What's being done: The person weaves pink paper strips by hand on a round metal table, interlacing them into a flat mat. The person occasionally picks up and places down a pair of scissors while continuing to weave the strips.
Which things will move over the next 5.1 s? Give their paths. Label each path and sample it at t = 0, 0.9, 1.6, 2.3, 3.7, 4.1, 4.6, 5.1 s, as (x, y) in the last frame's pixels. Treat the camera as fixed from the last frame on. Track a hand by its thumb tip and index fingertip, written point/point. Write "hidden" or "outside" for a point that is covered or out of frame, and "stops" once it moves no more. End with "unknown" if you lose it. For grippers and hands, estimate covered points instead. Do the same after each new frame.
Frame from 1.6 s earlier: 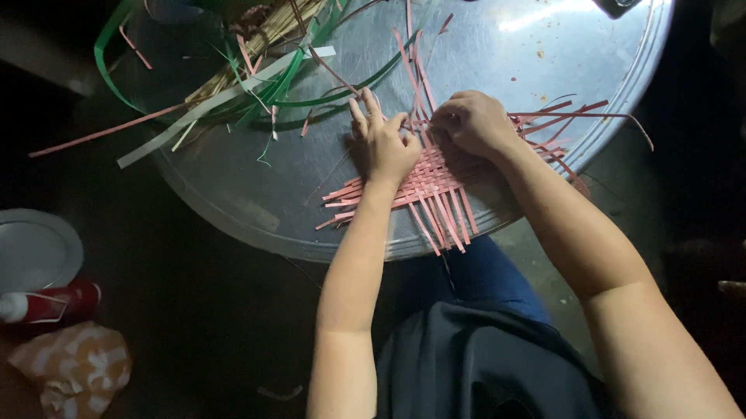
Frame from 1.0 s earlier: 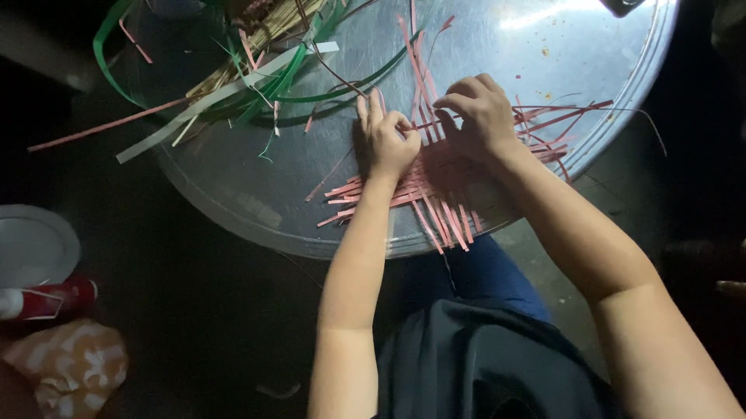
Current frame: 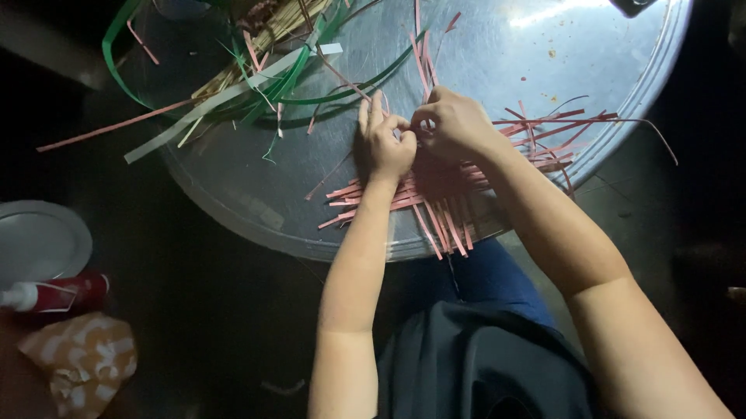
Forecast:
left hand: (403, 135)/(405, 130) (396, 148)/(393, 147) (395, 146)/(397, 130) (394, 142)/(391, 120) (395, 141)/(384, 113) (398, 142)/(397, 131) (397, 142)/(398, 137) (390, 143)/(397, 149)
right hand: (422, 132)/(417, 128) (413, 133)/(413, 128) (413, 129)/(413, 124) (414, 128)/(411, 123) (413, 127)/(415, 123) (412, 127)/(412, 123) (413, 129)/(412, 124) (400, 137)/(412, 126)

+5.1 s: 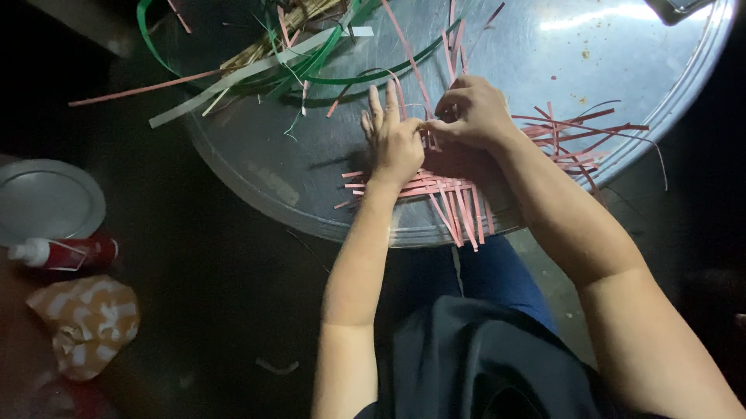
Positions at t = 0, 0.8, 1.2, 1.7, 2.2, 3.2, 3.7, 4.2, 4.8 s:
pink paper strip: (530, 120) (521, 118) (485, 109) (463, 119) (464, 118) (472, 128) (472, 131) (474, 133) (477, 137)
left hand: (415, 130)/(421, 137) (407, 146)/(409, 150) (376, 160)/(379, 164) (344, 157)/(348, 157) (444, 170)/(427, 142) (448, 163)/(434, 133) (452, 157)/(437, 130) (455, 155)/(441, 138) (454, 157)/(443, 141)
right hand: (425, 125)/(438, 116) (426, 127)/(437, 114) (437, 116)/(437, 112) (437, 119)/(438, 113) (438, 121)/(438, 110) (465, 136)/(469, 129) (461, 155)/(470, 130) (462, 154)/(470, 137) (465, 154)/(471, 139)

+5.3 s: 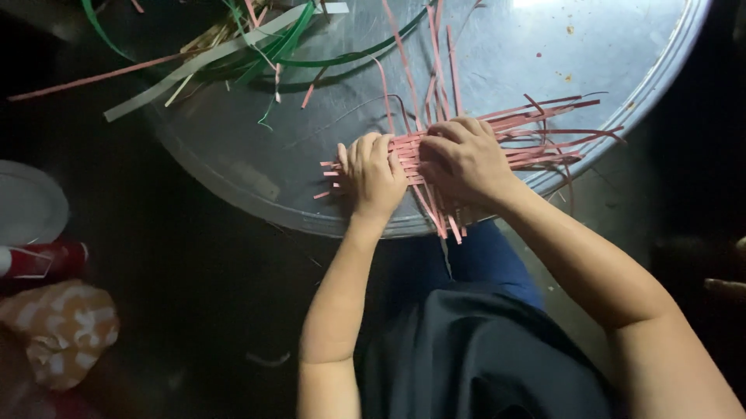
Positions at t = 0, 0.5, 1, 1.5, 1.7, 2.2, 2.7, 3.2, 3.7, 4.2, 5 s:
woven pink paper mat: (431, 161) (428, 166) (428, 167) (430, 170) (429, 169) (427, 167) (412, 170) stops
left hand: (396, 155)/(391, 139) (390, 162)/(387, 149) (391, 152)/(384, 156) (393, 152)/(384, 156) (400, 150)/(389, 155) (415, 193)/(411, 191) (396, 204)/(386, 181) (396, 188)/(375, 171) (397, 190)/(375, 177) (397, 190)/(381, 178) (400, 203)/(376, 192)
right hand: (425, 164)/(422, 141) (421, 176)/(419, 147) (420, 179)/(418, 149) (423, 179)/(415, 151) (420, 180)/(412, 151) (421, 178)/(416, 151) (401, 153)/(395, 145) (395, 167)/(381, 144) (391, 161)/(380, 145) (392, 161)/(377, 147) (395, 174)/(389, 158)

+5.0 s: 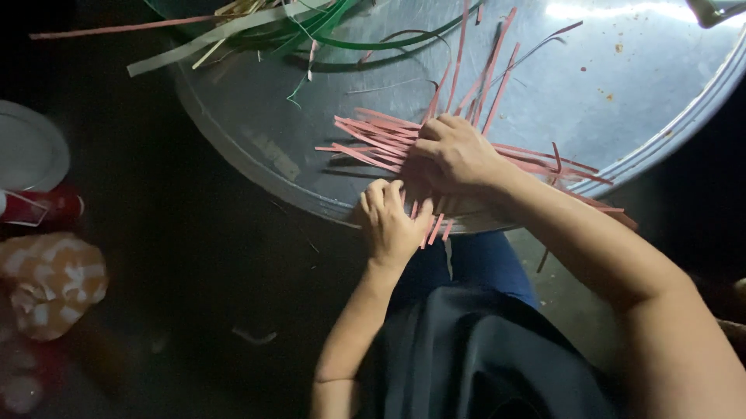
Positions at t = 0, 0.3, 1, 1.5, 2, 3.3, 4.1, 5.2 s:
left hand: (424, 201)/(401, 186) (424, 202)/(401, 186) (421, 203)/(406, 186) (430, 200)/(408, 186) (436, 188)/(410, 166) (426, 194)/(408, 177) (429, 190)/(409, 178) (435, 189)/(412, 164)
right hand: (422, 171)/(418, 153) (421, 173)/(418, 151) (419, 173)/(412, 152) (431, 147)/(430, 135) (429, 146)/(422, 129) (433, 154)/(415, 148) (424, 163)/(405, 151) (428, 153)/(419, 135)

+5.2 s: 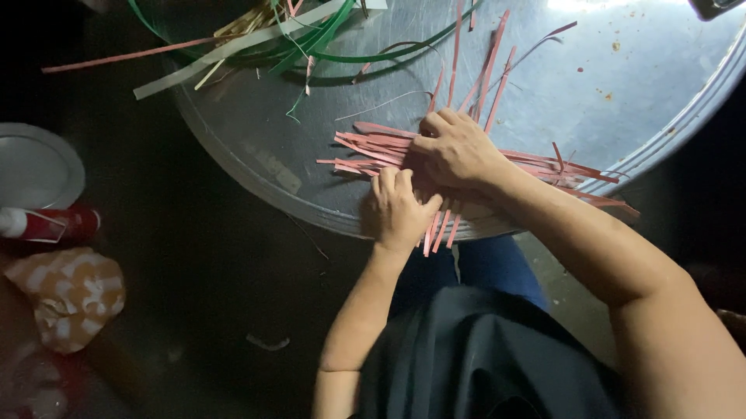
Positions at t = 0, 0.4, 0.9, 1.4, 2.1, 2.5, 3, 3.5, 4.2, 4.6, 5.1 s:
woven pink paper mat: (439, 168) (439, 167) (448, 167) (450, 173) (451, 171) (453, 171) (457, 170) (459, 168) (457, 167) stops
left hand: (434, 197)/(410, 174) (434, 199)/(411, 176) (437, 194)/(423, 184) (424, 181)/(420, 166) (430, 186)/(425, 169) (430, 189)/(428, 168) (449, 173)/(450, 155) (459, 170)/(457, 142) (451, 164)/(452, 143) (443, 164)/(447, 146) (447, 159)/(447, 140)
right hand: (426, 162)/(416, 145) (424, 157)/(414, 145) (460, 200)/(463, 155) (473, 204)/(467, 153) (473, 193)/(473, 145) (473, 193)/(471, 146) (472, 192)/(472, 146) (498, 21)/outside outside outside outside

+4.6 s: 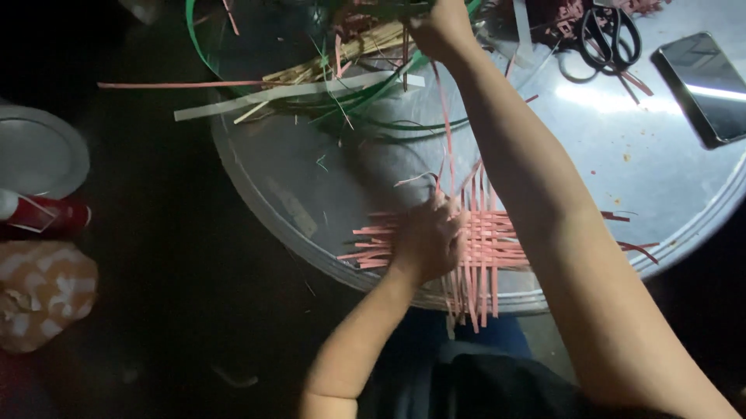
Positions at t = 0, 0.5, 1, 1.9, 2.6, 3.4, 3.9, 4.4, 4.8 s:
woven pink paper mat: (470, 241) (468, 238) (468, 237) (468, 234) (466, 230) stops
pink paper strip: hidden hidden (461, 112) (502, 225) (554, 215) (543, 169) (475, 182) (473, 181) (467, 172)
left hand: (461, 234)/(467, 218) (465, 230)/(467, 212) (460, 233)/(463, 206) (469, 229)/(466, 217) (461, 226)/(452, 214) (474, 184)/(473, 176) (470, 189)/(459, 172) (469, 187)/(458, 172) (466, 185)/(454, 180)
right hand: (410, 22)/outside (413, 24)/(416, 2) (489, 142)/(481, 138) (499, 238)/(507, 214) (519, 197)/(521, 179) (528, 160)/(514, 156) (528, 193)/(522, 187) (522, 190)/(520, 184) (503, 179)/(491, 177)

